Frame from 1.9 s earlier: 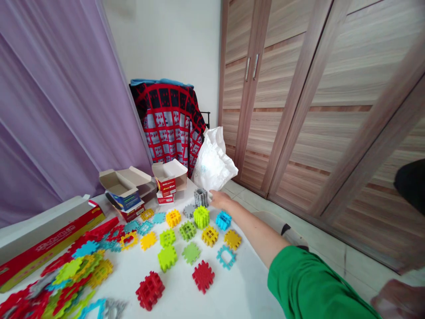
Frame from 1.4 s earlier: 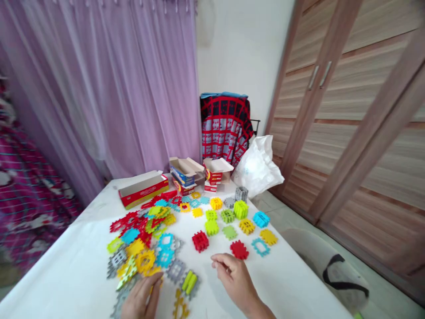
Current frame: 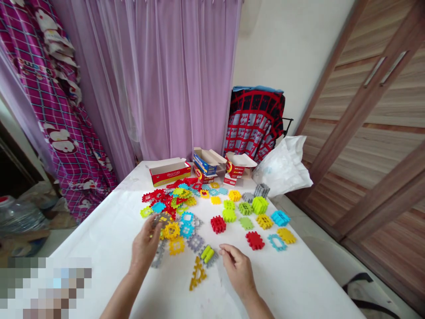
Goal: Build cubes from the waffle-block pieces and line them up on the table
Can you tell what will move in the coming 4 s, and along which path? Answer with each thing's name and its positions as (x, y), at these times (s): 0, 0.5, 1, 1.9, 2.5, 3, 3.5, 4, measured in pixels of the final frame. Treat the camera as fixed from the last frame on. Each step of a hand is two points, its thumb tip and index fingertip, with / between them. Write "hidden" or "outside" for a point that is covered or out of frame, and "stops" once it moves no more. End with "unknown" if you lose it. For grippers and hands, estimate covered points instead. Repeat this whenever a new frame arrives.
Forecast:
gray window waffle piece: (161, 222) (197, 239) (197, 245) (199, 251) (201, 247) (201, 244) (227, 234) (268, 198)
left hand: (162, 223)/(159, 217) (193, 232)/(193, 240) (195, 240)/(198, 240) (196, 242)/(198, 241) (198, 241)/(195, 240) (199, 245)/(198, 244) (196, 239)/(199, 243) (197, 241)/(200, 244)
right hand: (224, 249)/(219, 248) (207, 249)/(207, 230) (205, 257)/(201, 242) (201, 263)/(200, 246) (206, 260)/(205, 244) (207, 262)/(201, 240) (232, 245)/(228, 223) (272, 206)/(263, 194)

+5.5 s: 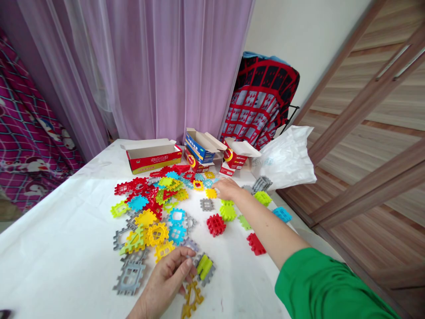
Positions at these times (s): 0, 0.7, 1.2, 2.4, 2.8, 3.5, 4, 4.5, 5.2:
gray window waffle piece: (207, 205) (207, 205) (207, 205) (209, 193) stops
solid yellow square waffle piece: (211, 193) (211, 194) (195, 195) (199, 202) stops
left hand: (194, 261)/(195, 259) (193, 260)/(195, 261) (191, 260)/(193, 258) (191, 260)/(194, 259) (194, 262)/(195, 261) (195, 261)/(195, 257) (197, 269)/(194, 266) (172, 282)/(176, 277) (161, 276)/(164, 262)
right hand: (219, 196)/(212, 191) (215, 200)/(210, 191) (196, 202)/(196, 192) (211, 200)/(208, 191) (195, 204)/(191, 195) (216, 187)/(212, 186) (229, 247)/(221, 243) (226, 254)/(218, 251) (228, 256)/(221, 251)

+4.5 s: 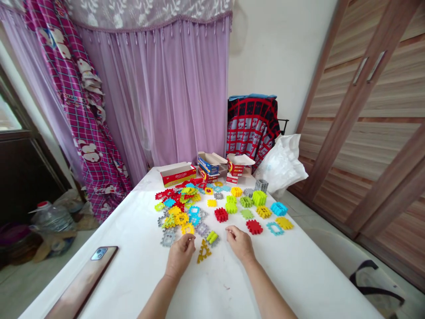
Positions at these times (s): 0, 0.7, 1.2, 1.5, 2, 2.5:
yellow arch-hole waffle piece: (188, 229) (188, 229) (189, 225) (197, 218) (206, 219) (208, 221)
left hand: (192, 241)/(195, 241) (186, 238)/(188, 232) (187, 231)/(189, 231) (194, 222)/(195, 224) (202, 219)/(202, 225) (205, 221)/(205, 225)
right hand: (229, 232)/(224, 232) (230, 233)/(227, 232) (230, 233)/(226, 233) (230, 233)/(226, 234) (230, 233)/(226, 234) (215, 231)/(210, 212)

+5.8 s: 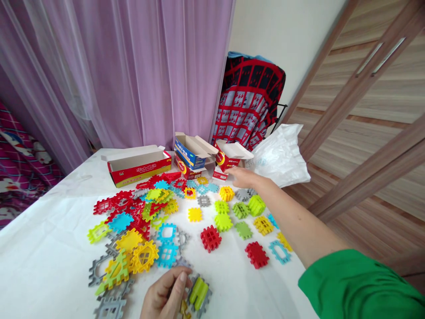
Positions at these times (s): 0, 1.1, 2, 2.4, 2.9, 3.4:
yellow round-hole waffle piece: (144, 256) (144, 256) (156, 259) (165, 264) (185, 277) (190, 275)
left hand: (187, 275)/(192, 277) (184, 278)/(187, 277) (143, 262)/(149, 263) (155, 265)/(154, 268) (177, 276)/(171, 279) (185, 284)/(179, 285)
right hand: (233, 184)/(223, 176) (226, 250)/(219, 247) (224, 250)/(217, 248) (224, 252)/(216, 248) (191, 292)/(189, 262) (195, 289)/(188, 262)

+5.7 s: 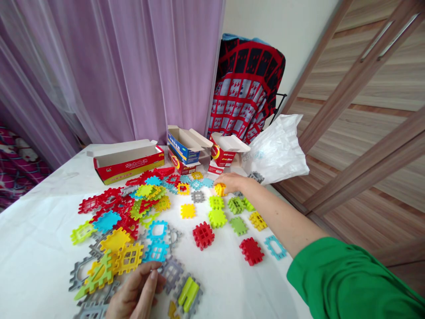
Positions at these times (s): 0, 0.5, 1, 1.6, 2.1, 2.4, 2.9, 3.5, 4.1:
yellow window waffle piece: (129, 258) (129, 258) (129, 258) (129, 258) (129, 258) (135, 253) (189, 273) (187, 265) (190, 298)
right hand: (223, 194)/(214, 187) (233, 181)/(221, 173) (233, 184)/(224, 176) (222, 241)/(215, 235) (219, 259)/(210, 251) (220, 258)/(209, 251) (208, 269)/(200, 252) (196, 279)/(198, 275) (192, 305)/(181, 273)

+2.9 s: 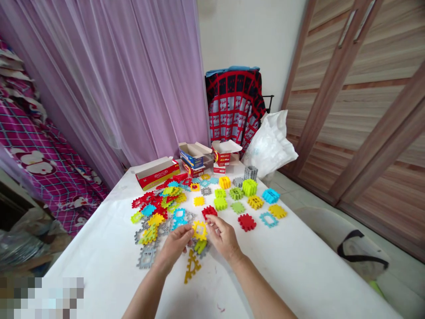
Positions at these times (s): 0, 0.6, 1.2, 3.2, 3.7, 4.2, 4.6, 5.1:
yellow window waffle piece: (199, 230) (197, 225) (200, 242) (224, 177) stops
right hand: (209, 226)/(205, 218) (202, 230)/(204, 231) (202, 248)/(193, 228) (229, 185)/(223, 176) (229, 185)/(222, 177) (229, 185)/(223, 178) (230, 183)/(222, 174) (215, 203)/(211, 204)

